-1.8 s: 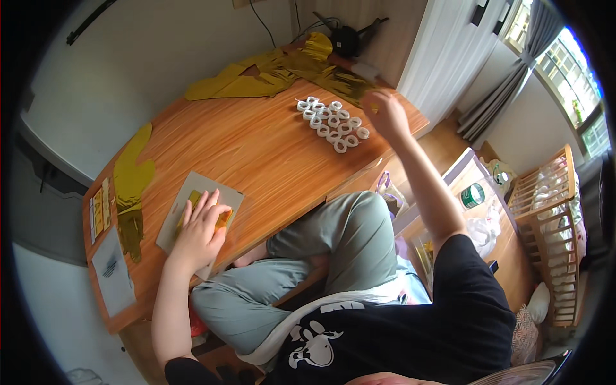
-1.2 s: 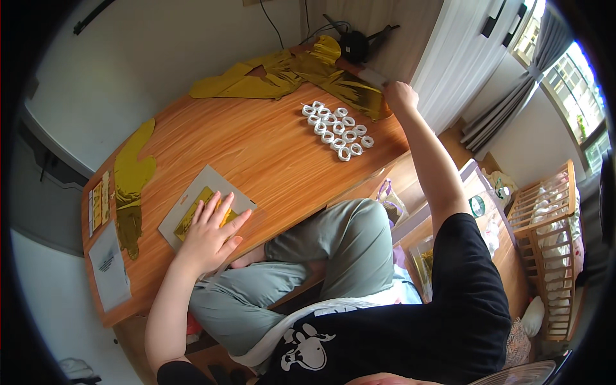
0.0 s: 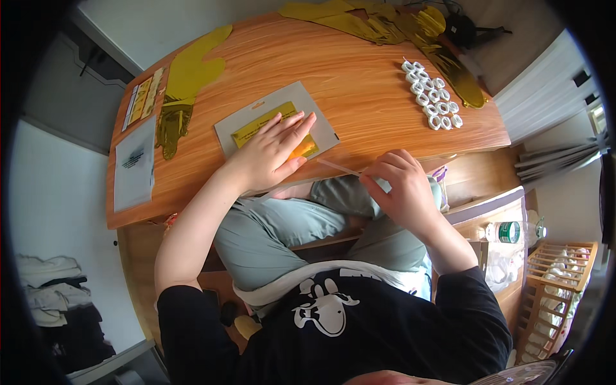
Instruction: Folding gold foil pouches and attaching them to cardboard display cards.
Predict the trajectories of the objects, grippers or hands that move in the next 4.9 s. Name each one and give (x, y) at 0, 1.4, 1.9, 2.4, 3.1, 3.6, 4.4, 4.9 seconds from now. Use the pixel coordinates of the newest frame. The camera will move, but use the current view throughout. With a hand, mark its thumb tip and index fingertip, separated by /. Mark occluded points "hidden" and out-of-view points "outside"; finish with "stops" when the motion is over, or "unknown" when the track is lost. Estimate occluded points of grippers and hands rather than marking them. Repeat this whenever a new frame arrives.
left hand: (303, 161)/(314, 115) (313, 159)/(326, 118) (309, 157)/(325, 117) (317, 159)/(331, 120) (314, 160)/(332, 122) (316, 163)/(332, 123) (278, 115)/(291, 86) (302, 179)/(312, 123)
right hand: (369, 180)/(372, 175) (336, 143)/(346, 137) (301, 203)/(294, 178) (288, 213)/(293, 174) (285, 211)/(293, 172) (322, 189)/(331, 157) (323, 169)/(323, 152) (325, 173)/(323, 154)

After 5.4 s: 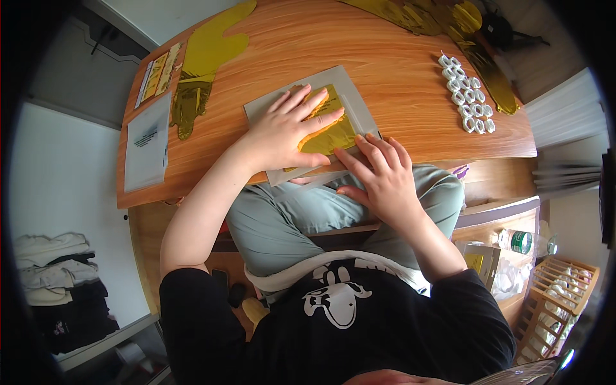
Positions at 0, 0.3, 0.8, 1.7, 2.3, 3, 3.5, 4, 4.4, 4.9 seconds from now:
grey display card with folded gold foil in clear sleeve: (312, 123) (306, 127) (313, 120) (311, 106) (315, 113) (307, 122) (313, 119) (322, 126) (327, 142) (330, 145)
clear adhesive backing strip: hidden hidden hidden hidden hidden hidden hidden (431, 153) (451, 159) hidden
left hand: (324, 161)/(341, 110) (270, 100)/(265, 60) (244, 183)/(263, 202) (281, 158)/(294, 167) (278, 161)/(291, 171) (264, 167)/(279, 176) (279, 172)/(292, 183) (276, 178)/(289, 189) (259, 188)/(276, 196) (295, 149)/(303, 116)
right hand: (341, 188)/(339, 150) (340, 180)/(340, 149) (301, 187)/(301, 181) (291, 172)/(293, 162) (297, 189)/(295, 174) (318, 185)/(315, 180) (297, 185)/(305, 178) (464, 162)/(465, 162) (508, 181)/(506, 188) (390, 168)/(392, 155)

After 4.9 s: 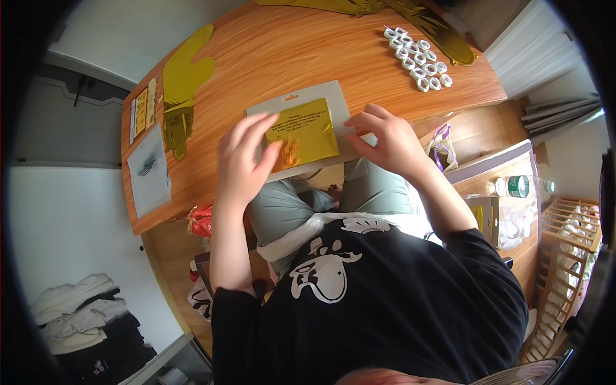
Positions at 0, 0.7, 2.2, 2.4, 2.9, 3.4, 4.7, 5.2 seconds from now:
grey display card with folded gold foil in clear sleeve: (302, 134) (299, 133) (307, 138) (310, 140) (309, 144) (306, 146) (310, 153) (313, 159)
thin clear plastic straw: hidden hidden (342, 128) (344, 131) (344, 133) (344, 138) (350, 148) (353, 154)
left hand: (271, 145)/(270, 117) (308, 140)/(309, 109) (279, 233)/(273, 169) (292, 194)/(289, 174) (291, 201)/(286, 184) (281, 197)/(277, 186) (274, 200)/(271, 185) (266, 201)/(261, 183)
right hand: (355, 140)/(353, 129) (329, 133)/(334, 110) (362, 164)/(357, 155) (363, 166)/(358, 154) (367, 160)/(363, 145) (368, 164)/(366, 160) (369, 171)/(377, 168) (370, 173)/(370, 173)

